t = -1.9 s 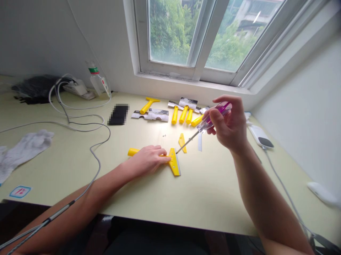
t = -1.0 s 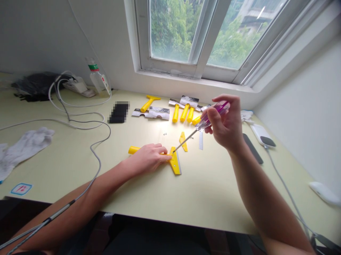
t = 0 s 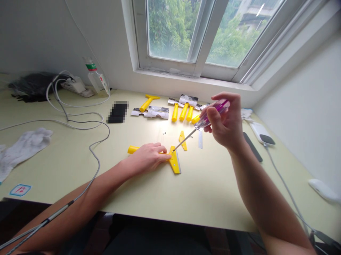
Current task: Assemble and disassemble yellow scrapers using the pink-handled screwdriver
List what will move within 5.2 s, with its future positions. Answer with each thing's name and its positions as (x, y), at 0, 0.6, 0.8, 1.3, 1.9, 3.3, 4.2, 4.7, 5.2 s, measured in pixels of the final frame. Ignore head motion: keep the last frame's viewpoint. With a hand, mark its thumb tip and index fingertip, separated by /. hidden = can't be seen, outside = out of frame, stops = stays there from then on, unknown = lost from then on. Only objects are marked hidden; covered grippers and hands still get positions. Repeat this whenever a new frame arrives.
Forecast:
right hand: (207, 109)/(211, 95) (201, 118)/(203, 99) (202, 115)/(206, 93) (205, 109)/(198, 102) (200, 105)/(201, 107) (204, 111)/(204, 105) (205, 115)/(204, 106) (203, 114)/(202, 109) (209, 116)/(209, 108)

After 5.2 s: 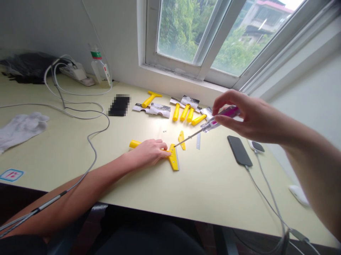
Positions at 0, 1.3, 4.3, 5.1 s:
pink-handled screwdriver: (207, 127) (211, 156) hidden (214, 136)
right hand: (216, 118)/(215, 111) (231, 159)/(228, 151) unknown

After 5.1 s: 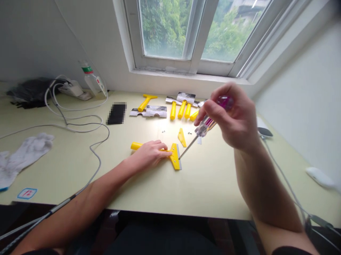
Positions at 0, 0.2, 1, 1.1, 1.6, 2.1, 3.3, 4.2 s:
pink-handled screwdriver: (202, 130) (222, 118) (217, 154) (218, 154) (242, 145) (229, 154) (221, 153) (182, 136)
yellow scraper body: (160, 152) (160, 152) (148, 137) (148, 137) (148, 135) (147, 135) (148, 136) (159, 140)
yellow scraper cover plate: (175, 157) (175, 157) (174, 161) (174, 161) (175, 157) (175, 160) hidden (188, 144)
left hand: (167, 154)/(172, 155) (167, 155)/(173, 155) (153, 139)/(156, 135) (153, 139)/(156, 136) (152, 137)/(155, 134) (151, 137)/(154, 133) (150, 137)/(154, 133) (163, 143)/(168, 139)
right hand: (204, 105)/(213, 105) (235, 86)/(241, 92) (181, 171)/(170, 149) (181, 169)/(170, 148) (192, 152)/(188, 135) (183, 172)/(177, 149) (173, 160)/(176, 142) (175, 143)/(170, 133)

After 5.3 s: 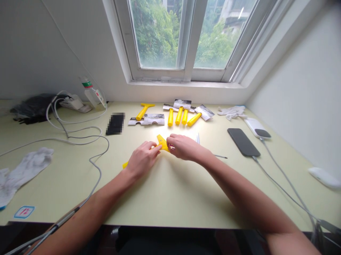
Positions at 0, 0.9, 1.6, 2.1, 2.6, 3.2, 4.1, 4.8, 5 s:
pink-handled screwdriver: (214, 155) (190, 132) (177, 139) (219, 158) (224, 159) (196, 133) (197, 128) stops
yellow scraper body: (153, 150) (158, 150) (160, 151) (161, 154) (161, 155) (157, 146) (152, 108) (162, 112) (162, 112)
yellow scraper with blade: (170, 117) (170, 117) (170, 117) (170, 117) (170, 117) (170, 117) (170, 117) (172, 109) (171, 108)
left hand: (158, 152)/(162, 148) (161, 153)/(165, 149) (164, 156)/(170, 151) (165, 158)/(171, 153) (164, 158)/(168, 155) (156, 150)/(160, 146) (158, 110)/(156, 108) (175, 117)/(173, 112) (171, 114)/(171, 106)
right hand: (171, 148)/(170, 149) (183, 139)/(183, 136) (169, 144)/(168, 144) (170, 146)/(171, 147) (174, 142)/(171, 142) (194, 140)/(193, 138) (192, 132)/(195, 131) stops

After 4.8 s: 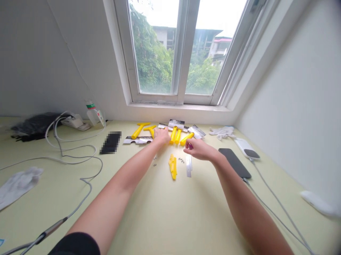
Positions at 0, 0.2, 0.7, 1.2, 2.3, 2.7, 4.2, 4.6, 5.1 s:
pink-handled screwdriver: (190, 147) (189, 147) (211, 151) (197, 139) (208, 149) (262, 146) (254, 145) (219, 162) (200, 150)
yellow scraper with blade: (166, 130) (164, 129) (162, 147) (163, 153) (183, 155) (210, 149) (219, 160) (214, 191) (183, 180)
printed cardboard sleeve: (165, 126) (165, 125) (173, 131) (173, 152) (179, 162) (171, 157) (167, 139) stops
bunch of yellow scrapers in card sleeves: (179, 134) (179, 134) (179, 134) (179, 134) (179, 134) (179, 134) (198, 135) (191, 135) (191, 135)
left hand: (169, 137)/(167, 132) (165, 134)/(165, 127) (160, 155)/(160, 144) (157, 160)/(158, 152) (169, 164)/(170, 166) (160, 158)/(157, 164) (203, 136)/(198, 131) (182, 138)/(175, 138) (163, 132)/(166, 130)
right hand: (186, 150)/(188, 150) (185, 150)/(187, 151) (192, 128)/(194, 128) (181, 139)/(183, 137) (191, 150)/(195, 152) (226, 146)/(229, 141) (229, 149)/(231, 148) (212, 170)/(211, 167) (188, 160)/(187, 153)

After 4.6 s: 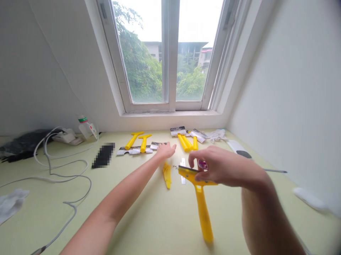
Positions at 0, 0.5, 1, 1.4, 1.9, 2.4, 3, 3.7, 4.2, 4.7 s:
pink-handled screwdriver: (205, 164) (187, 155) (176, 180) (189, 159) (167, 173) (165, 175) (156, 182) (174, 165) (162, 173) (177, 168)
yellow scraper with blade: (200, 195) (172, 186) (159, 200) (158, 213) (152, 207) stops
left hand: (176, 144)/(169, 144) (153, 139)/(157, 137) (155, 215)/(162, 199) (152, 209)/(163, 201) (153, 218)/(167, 212) (153, 212)/(165, 208) stops
right hand: (199, 173)/(198, 171) (176, 166)/(175, 158) (168, 183)/(173, 182) (179, 134)/(187, 138) (168, 142)/(173, 154) (163, 144)/(176, 156) (158, 154)/(170, 166) (174, 133)/(180, 143) (156, 157)/(165, 156) (181, 148)/(175, 150)

